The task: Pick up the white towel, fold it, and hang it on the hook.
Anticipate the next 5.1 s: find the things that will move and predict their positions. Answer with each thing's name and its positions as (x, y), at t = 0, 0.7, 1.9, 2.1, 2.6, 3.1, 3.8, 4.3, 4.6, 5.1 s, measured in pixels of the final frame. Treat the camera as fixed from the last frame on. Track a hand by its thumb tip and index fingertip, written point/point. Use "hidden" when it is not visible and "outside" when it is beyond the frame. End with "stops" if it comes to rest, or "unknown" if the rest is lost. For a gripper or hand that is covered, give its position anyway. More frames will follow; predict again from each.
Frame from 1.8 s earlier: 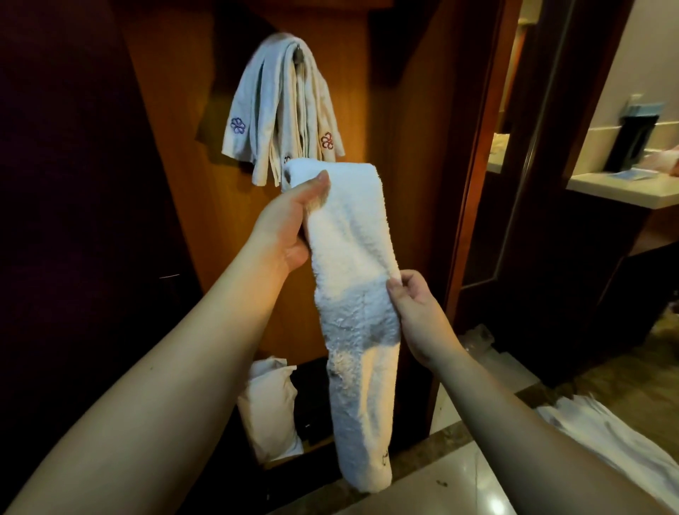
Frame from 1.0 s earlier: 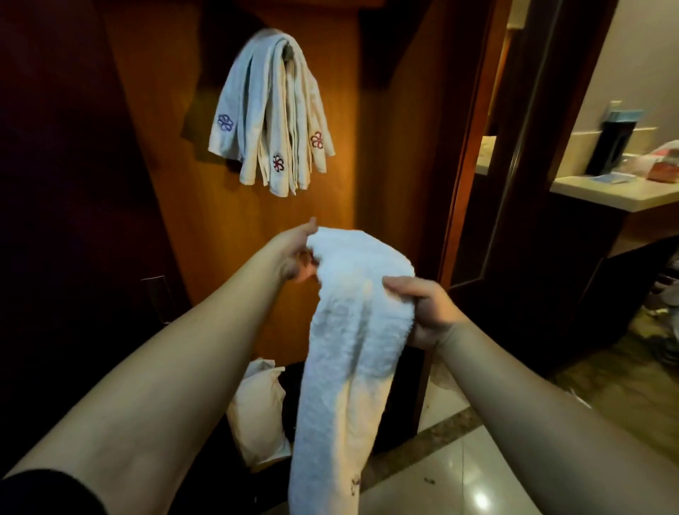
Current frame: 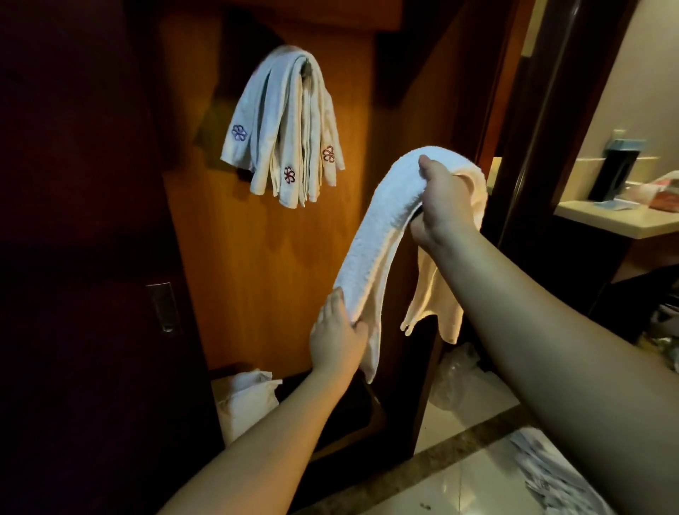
white towel with purple flower: (408, 183) (405, 233) (419, 280) (423, 274) (405, 211) (373, 147) (348, 113) (328, 51) (315, 41) (297, 37)
left hand: (363, 318)/(339, 289) (255, 271)/(248, 246) (271, 333)/(259, 330) (275, 371)/(277, 344) (324, 339)/(328, 340) (367, 218)/(361, 224) (299, 104)/(323, 113) (274, 30)/(298, 58) (269, 19)/(278, 50) (260, 15)/(280, 42)
right hand: (415, 161)/(415, 170) (464, 212)/(463, 213) (470, 257)/(456, 255) (465, 247)/(458, 249) (425, 196)/(421, 206) (395, 123)/(388, 139) (398, 110)/(384, 125) (374, 36)/(347, 63) (355, 24)/(341, 48) (330, 26)/(323, 45)

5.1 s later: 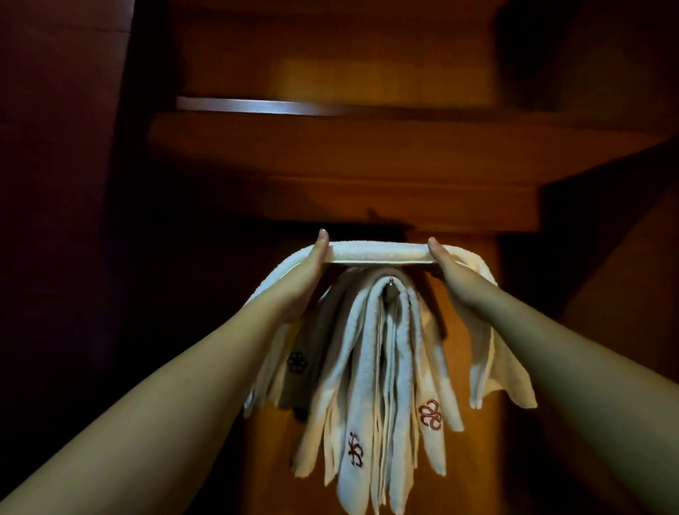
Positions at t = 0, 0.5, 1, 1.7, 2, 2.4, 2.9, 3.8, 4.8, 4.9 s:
white towel with purple flower: (379, 252) (381, 264) (375, 260) (383, 268) (385, 267) (386, 267) (386, 267) hidden hidden hidden
left hand: (328, 233)/(356, 258) (327, 259)/(365, 285) (321, 252)/(350, 275) (355, 298)/(381, 311) (317, 353)/(341, 378) (306, 456)/(326, 508) outside unknown
right hand: (428, 236)/(421, 255) (433, 256)/(419, 281) (429, 255)/(413, 278) (422, 311)/(403, 321) (455, 363)/(423, 369) (460, 482)/(458, 500) outside unknown

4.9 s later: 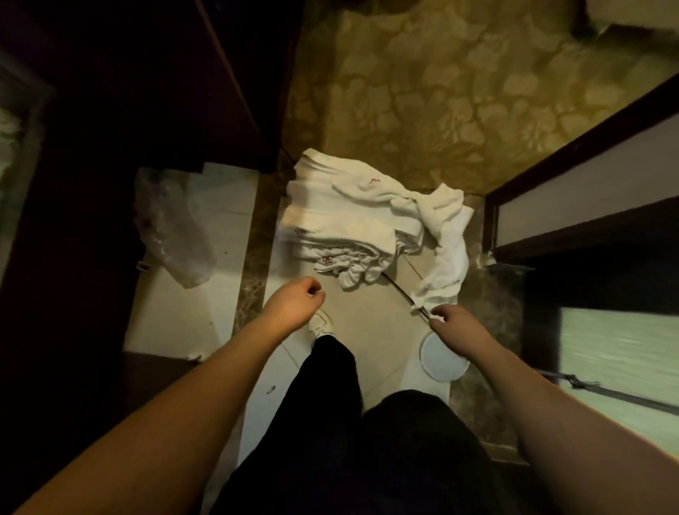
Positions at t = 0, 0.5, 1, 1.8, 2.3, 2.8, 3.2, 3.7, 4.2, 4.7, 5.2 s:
white towel with red flower: (406, 198) (406, 198) (396, 201) (395, 221) (395, 197) (384, 123) (406, 71) (375, 352) outside outside hidden
left hand: (324, 291)/(321, 289) (347, 225)/(346, 229) (380, 209)/(375, 214) (384, 224)/(385, 222) (377, 199)/(386, 195) (345, 137)/(330, 128) outside unknown
right hand: (430, 320)/(430, 312) (415, 242)/(418, 241) (408, 208)/(414, 202) (400, 219)/(400, 224) (416, 156)/(395, 176) (399, 30)/(390, 40) outside unknown

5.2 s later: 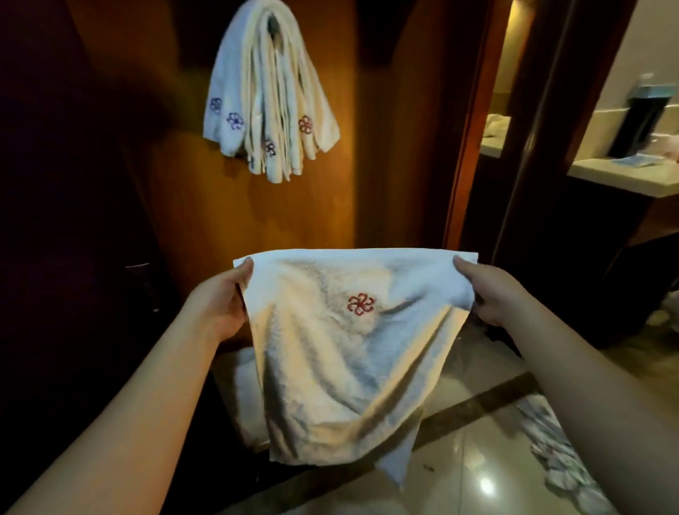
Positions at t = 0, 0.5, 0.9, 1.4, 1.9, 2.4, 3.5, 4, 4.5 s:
white towel with red flower: (350, 361) (315, 415) (312, 422) (312, 419) (333, 395) (355, 400) (322, 370) (339, 376) (376, 391)
left hand: (257, 262)/(263, 266) (293, 298)/(300, 296) (292, 304)/(305, 300) (319, 298)/(339, 308) (277, 293)/(284, 289) (282, 308)/(270, 302) (259, 247)/(272, 252) (284, 279)/(296, 284) (302, 268)/(315, 279)
right hand: (451, 259)/(445, 267) (343, 286)/(329, 303) (333, 295)/(314, 302) (306, 332)/(303, 313) (351, 287)/(335, 298) (393, 269)/(375, 275) (405, 213)/(376, 225) (442, 220)/(406, 230) (428, 242)/(403, 248)

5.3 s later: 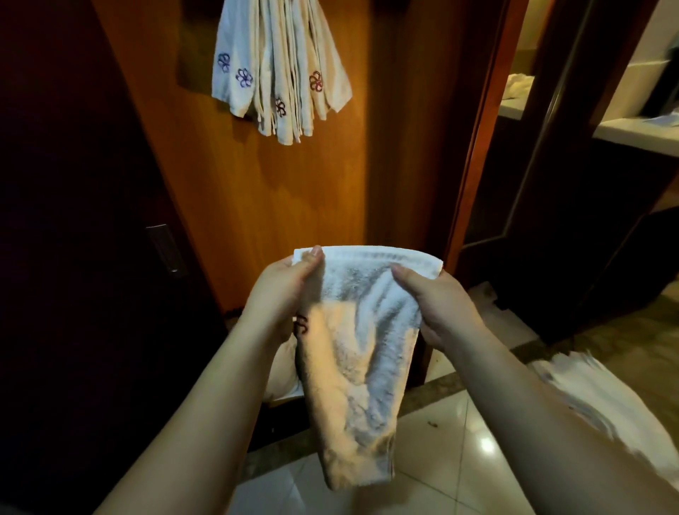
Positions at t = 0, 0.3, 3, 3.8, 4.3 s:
white towel with red flower: (355, 366) (358, 367) (362, 334) (378, 336) (349, 313)
left hand: (323, 246)/(330, 260) (318, 262)/(332, 264) (334, 171)/(348, 198) (353, 225)/(333, 223) (355, 232)/(367, 223)
right hand: (391, 269)/(389, 265) (380, 269)/(378, 265) (353, 201)/(331, 207) (376, 190)/(354, 197) (373, 141)/(364, 143)

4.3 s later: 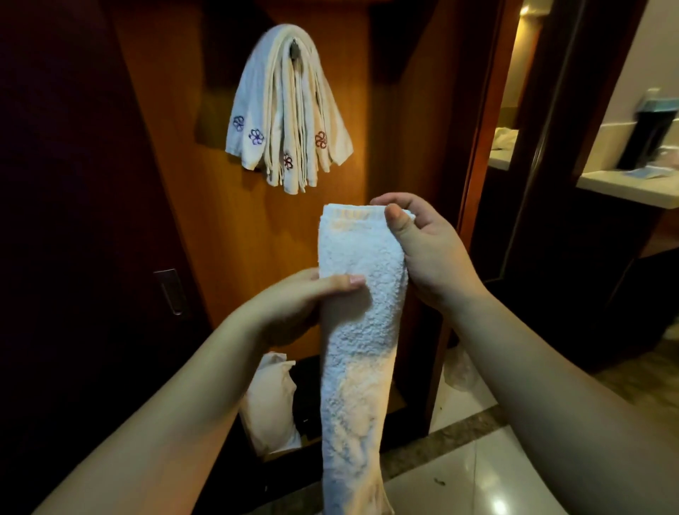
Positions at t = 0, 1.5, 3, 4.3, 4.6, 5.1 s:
white towel with red flower: (358, 361) (338, 304) (371, 294) (401, 189) (398, 217) (396, 245)
left hand: (362, 283)/(372, 273) (324, 192)/(331, 194) (315, 292)/(332, 316) (265, 254)/(260, 229) (270, 266)/(289, 249) (275, 262)/(281, 252)
right hand: (378, 204)/(370, 205) (357, 290)/(358, 286) (382, 234)/(358, 239) (460, 141)/(448, 145) (458, 179)/(449, 179) (445, 212)/(435, 212)

